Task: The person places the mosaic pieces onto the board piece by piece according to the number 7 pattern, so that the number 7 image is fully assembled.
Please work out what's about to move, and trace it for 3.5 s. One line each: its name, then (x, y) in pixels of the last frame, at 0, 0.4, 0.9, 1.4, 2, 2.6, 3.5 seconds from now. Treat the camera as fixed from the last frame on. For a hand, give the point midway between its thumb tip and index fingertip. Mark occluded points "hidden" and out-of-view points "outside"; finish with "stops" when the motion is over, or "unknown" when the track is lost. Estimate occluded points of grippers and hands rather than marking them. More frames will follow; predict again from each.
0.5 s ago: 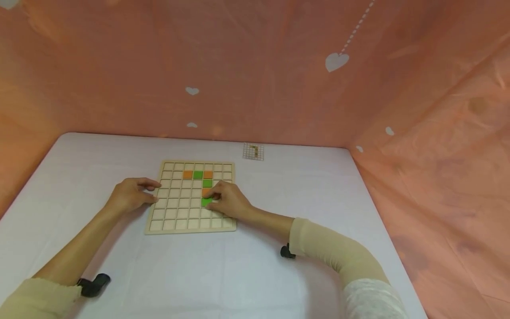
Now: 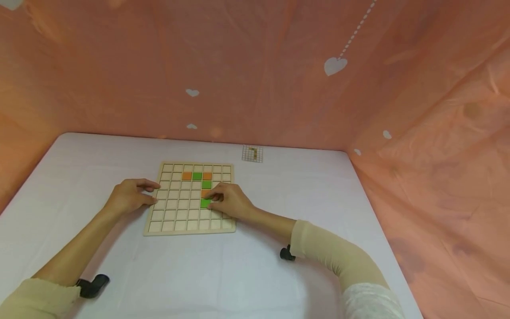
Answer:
orange square mosaic tile: hidden hidden hidden (248, 211) (247, 208) (225, 206) (207, 213)
right hand: (203, 203) (215, 198) (237, 205) (244, 212) (242, 209) (222, 207) (203, 214)

